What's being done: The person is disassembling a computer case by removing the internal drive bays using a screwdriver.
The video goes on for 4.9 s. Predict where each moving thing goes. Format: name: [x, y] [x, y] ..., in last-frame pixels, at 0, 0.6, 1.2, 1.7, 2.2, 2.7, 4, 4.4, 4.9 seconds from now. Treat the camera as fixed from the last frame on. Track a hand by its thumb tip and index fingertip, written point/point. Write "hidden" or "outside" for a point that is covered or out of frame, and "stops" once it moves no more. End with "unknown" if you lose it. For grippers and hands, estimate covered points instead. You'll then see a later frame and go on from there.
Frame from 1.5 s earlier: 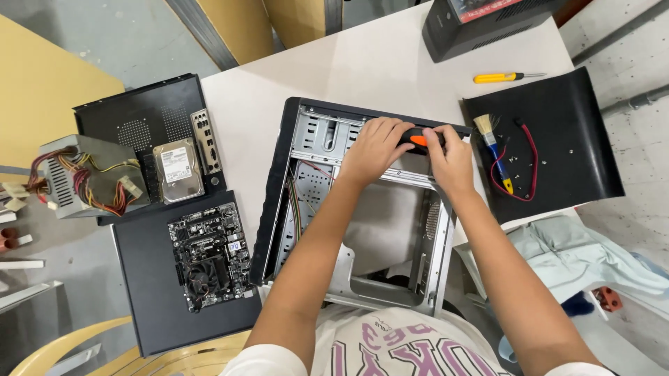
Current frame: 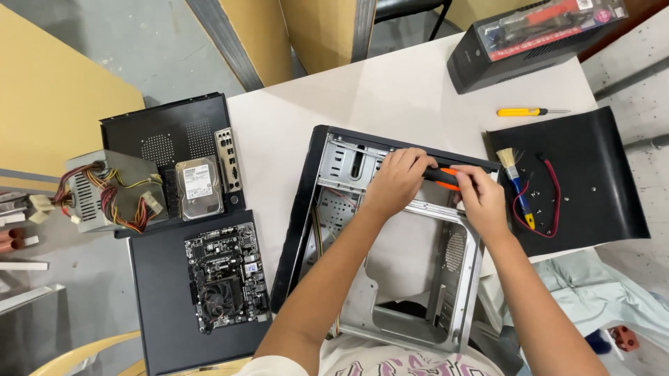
orange and black screwdriver: [437, 175] [439, 172] [438, 169] [420, 164] [419, 164] [422, 164] [419, 157] [419, 152] [417, 157]
left hand: [423, 173]/[429, 161] [426, 171]/[425, 160] [428, 172]/[428, 156] [326, 151]/[313, 130] [326, 147]/[315, 131] [328, 150]/[328, 138] stops
right hand: [458, 173]/[450, 170] [444, 178]/[456, 168] [446, 181]/[456, 164] [447, 177]/[446, 158] [443, 163]/[443, 165] [441, 181]/[446, 164] [427, 171]/[429, 145] [430, 164]/[431, 147] [430, 168]/[428, 154]

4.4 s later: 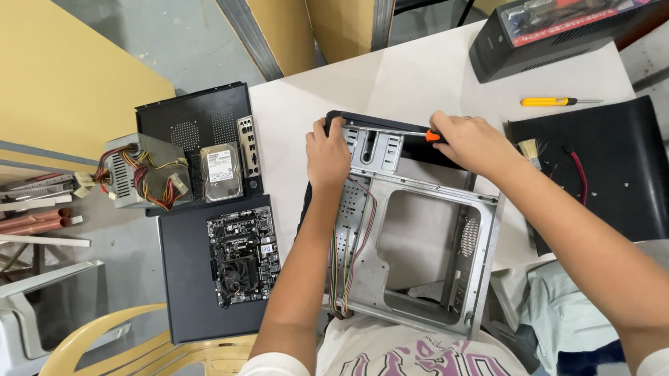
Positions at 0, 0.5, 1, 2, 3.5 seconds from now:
orange and black screwdriver: [429, 136] [427, 141] [424, 145] [497, 238] [656, 332]
left hand: [336, 135]/[339, 126] [339, 134]/[339, 125] [341, 136]/[340, 127] [340, 125]/[345, 121] [588, 188]/[578, 188]
right hand: [439, 147]/[441, 130] [439, 151]/[438, 137] [419, 157]/[437, 145] [492, 240]/[490, 247] [653, 330]/[649, 336]

